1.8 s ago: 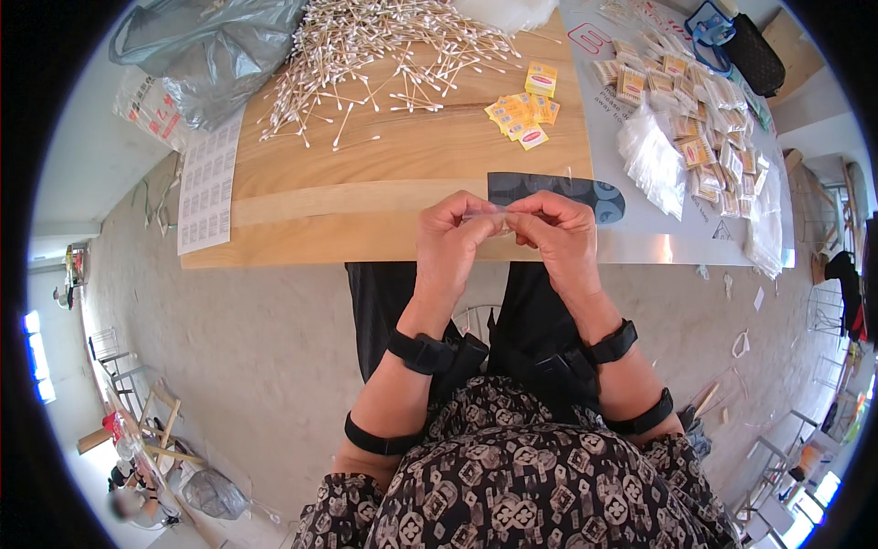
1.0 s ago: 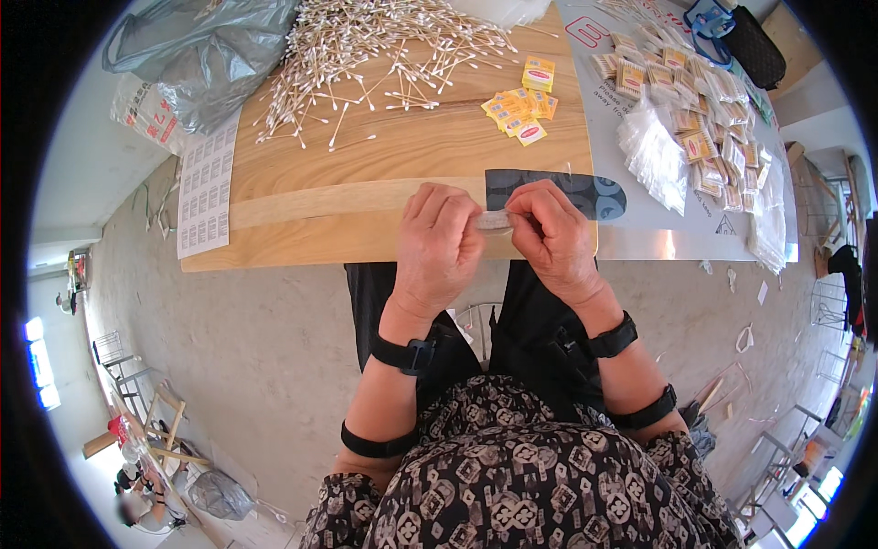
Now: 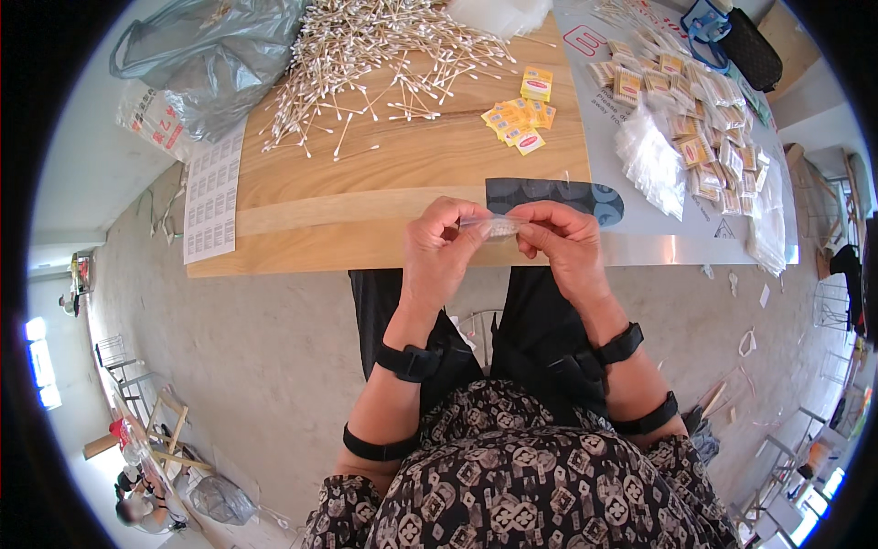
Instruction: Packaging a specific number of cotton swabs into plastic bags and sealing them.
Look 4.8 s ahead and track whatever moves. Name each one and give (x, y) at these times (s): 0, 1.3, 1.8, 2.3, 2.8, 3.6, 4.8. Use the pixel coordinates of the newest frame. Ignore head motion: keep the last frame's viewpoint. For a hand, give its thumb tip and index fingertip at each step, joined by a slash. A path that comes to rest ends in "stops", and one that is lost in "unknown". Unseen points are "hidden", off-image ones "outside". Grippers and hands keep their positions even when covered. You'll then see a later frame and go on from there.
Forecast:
filled cotton swab packet with yellow label: (497, 228) (489, 216) (490, 246) (495, 279) (502, 285) (595, 204) hidden
left hand: (485, 224)/(485, 217) (456, 231)/(451, 258) (485, 277)/(485, 279) (496, 297)/(496, 274) (498, 310)/(503, 280) (486, 271)/(479, 276) (558, 254)/(552, 260)
right hand: (519, 225)/(517, 223) (512, 245)/(516, 236) (508, 278)/(510, 284) (503, 293)/(506, 287) (509, 299)/(509, 291) (615, 233)/(618, 238) (661, 219)/(659, 224)

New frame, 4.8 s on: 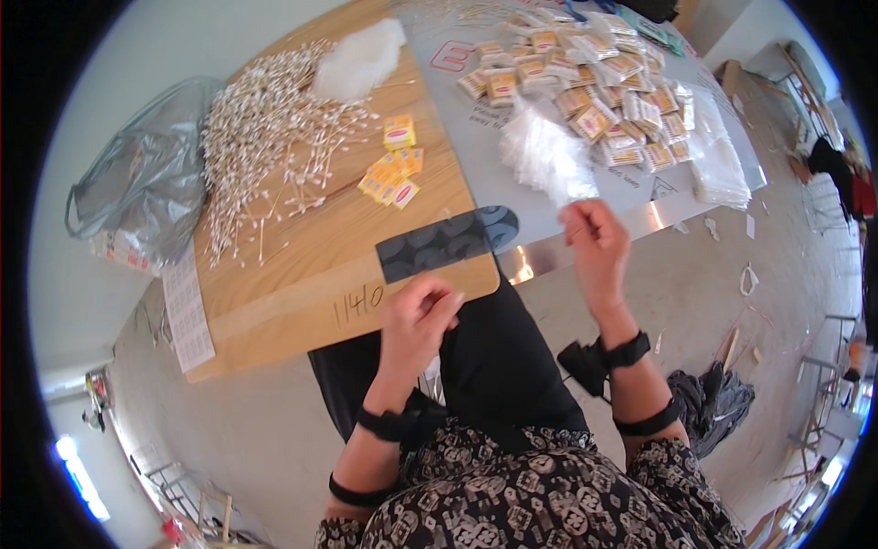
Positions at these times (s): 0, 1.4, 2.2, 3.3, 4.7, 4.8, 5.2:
small clear plastic bag: (572, 189) (431, 269) (461, 269) (529, 213) (489, 225) stops
small bunch of wooden cotton swabs: hidden hidden hidden hidden hidden (319, 201) (337, 227)
left hand: (456, 292)/(454, 299) (441, 294)/(436, 300) (439, 260)/(440, 251) (503, 197)/(512, 194) (350, 205)/(340, 189) (316, 203)/(309, 188) (324, 245)/(320, 238)
right hand: (567, 213)/(568, 219) (441, 283)/(440, 292) (463, 293)/(481, 303) (528, 226)/(522, 233) (514, 262)/(522, 273) (503, 273)/(514, 284) (407, 276)/(415, 272)

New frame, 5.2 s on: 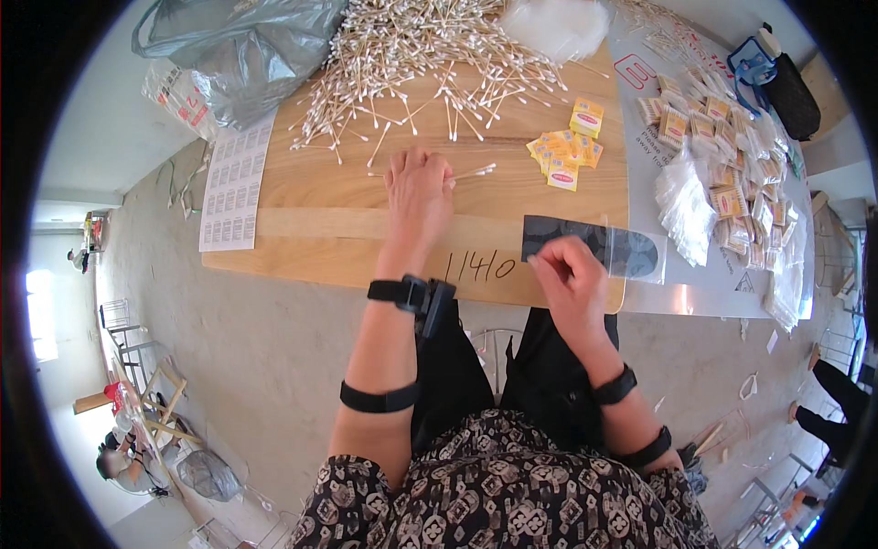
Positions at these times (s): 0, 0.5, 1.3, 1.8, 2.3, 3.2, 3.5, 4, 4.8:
small bunch of wooden cotton swabs: (468, 173) (468, 210) (474, 220) (473, 222) (476, 214) (474, 223) (474, 227) stops
left hand: (445, 184)/(444, 175) (382, 220)/(385, 195) (379, 174)/(373, 167) (388, 132)/(388, 124) (423, 163)/(419, 144) (415, 177)/(410, 162) (415, 177)/(409, 163) (412, 179)/(411, 165) (442, 180)/(437, 172)
right hand: (539, 261)/(550, 262) (489, 224)/(489, 194) (493, 226)/(495, 204) (491, 228)/(496, 209) (512, 222)/(506, 202) (499, 231)/(497, 218) (499, 235)/(496, 222) (491, 236)/(496, 213) (486, 234)/(496, 214)

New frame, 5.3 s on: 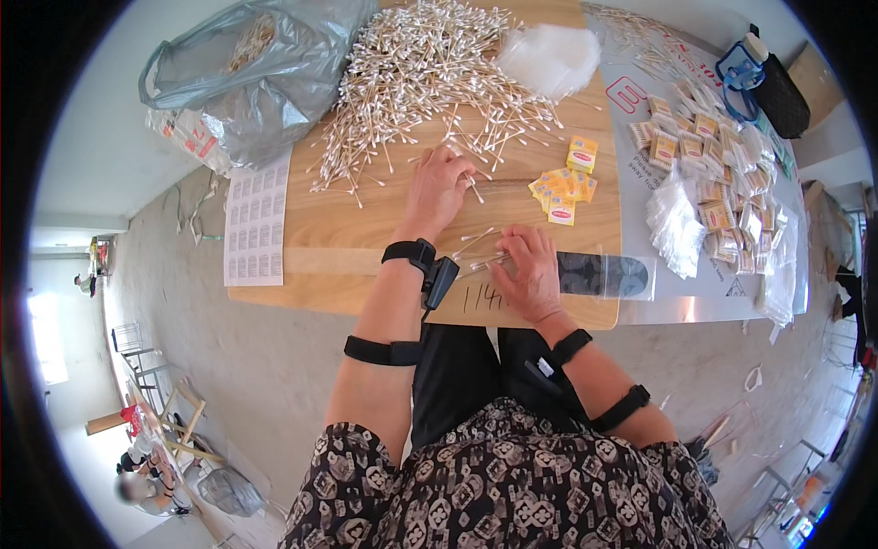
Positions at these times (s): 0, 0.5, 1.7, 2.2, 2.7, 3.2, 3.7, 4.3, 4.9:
left hand: (463, 182)/(469, 175) (477, 211)/(475, 206) (461, 221)/(458, 218) (413, 167)/(410, 157) (428, 179)/(427, 176) (473, 183)/(467, 180) (489, 257)/(479, 229) (514, 271)/(486, 223) (447, 225)/(447, 200)
right hand: (496, 266)/(504, 247) (500, 254)/(506, 231) (488, 228)/(492, 225) (493, 240)/(498, 238) (492, 238)/(497, 238) (491, 240)/(494, 238) (526, 254)/(527, 244) (537, 248)/(535, 236) (523, 215)/(517, 202)

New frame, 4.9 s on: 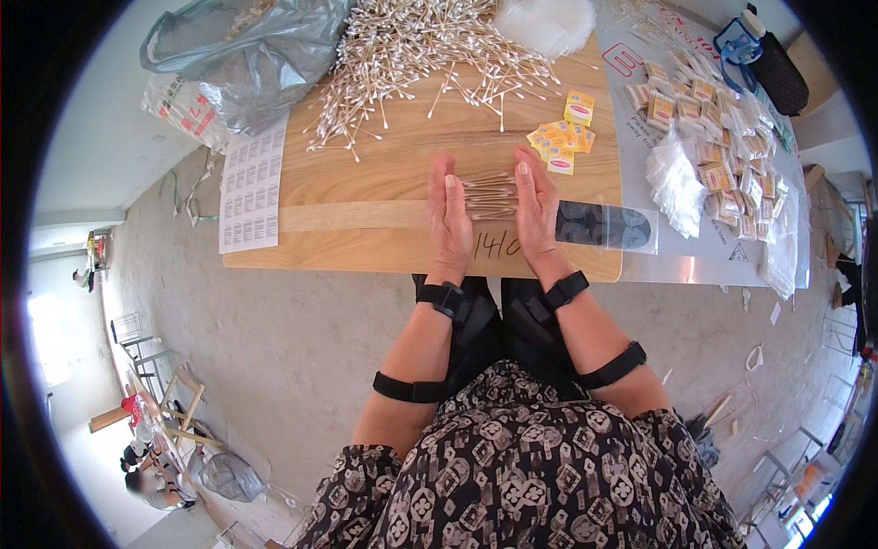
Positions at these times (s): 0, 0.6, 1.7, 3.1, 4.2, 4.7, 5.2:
small bunch of wooden cotton swabs: (491, 198) (494, 198) (497, 201) (512, 197) (511, 199) (520, 204) (549, 217)
left hand: (444, 175)/(444, 154) (505, 221)/(480, 175) (506, 208)/(482, 162) (518, 212)/(498, 162) (521, 240)/(508, 189) (494, 184)/(476, 159) (536, 208)/(522, 167)
right hand: (522, 164)/(515, 154) (543, 171)/(529, 159) (549, 182)/(535, 171) (565, 184)/(554, 174) (541, 207)/(544, 207) (550, 185)/(543, 166) (580, 206)/(581, 186)

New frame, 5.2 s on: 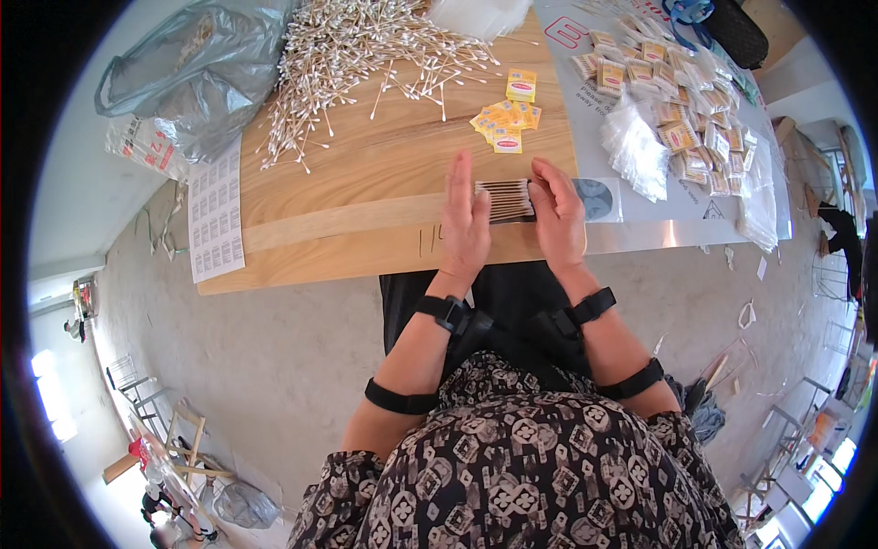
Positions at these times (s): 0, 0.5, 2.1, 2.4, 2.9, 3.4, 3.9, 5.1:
small clear plastic bag: (595, 199) (595, 199) (584, 197) (582, 196) (580, 198) (569, 198) stops
small bunch of wooden cotton swabs: (503, 199) (508, 200) (524, 198) (529, 197) (541, 197) (559, 198) stops
left hand: (488, 192)/(469, 153) (515, 234)/(496, 180) (524, 235)/(509, 184) (542, 232)/(514, 183) (557, 236)/(535, 184) (550, 236)/(524, 182) unknown
right hand: (534, 183)/(533, 163) (531, 193)/(535, 192) (565, 211)/(574, 206) (558, 204)/(563, 207) (563, 205)/(568, 207) (626, 218)/(623, 225) (585, 182)/(575, 184) (599, 190)/(579, 195)

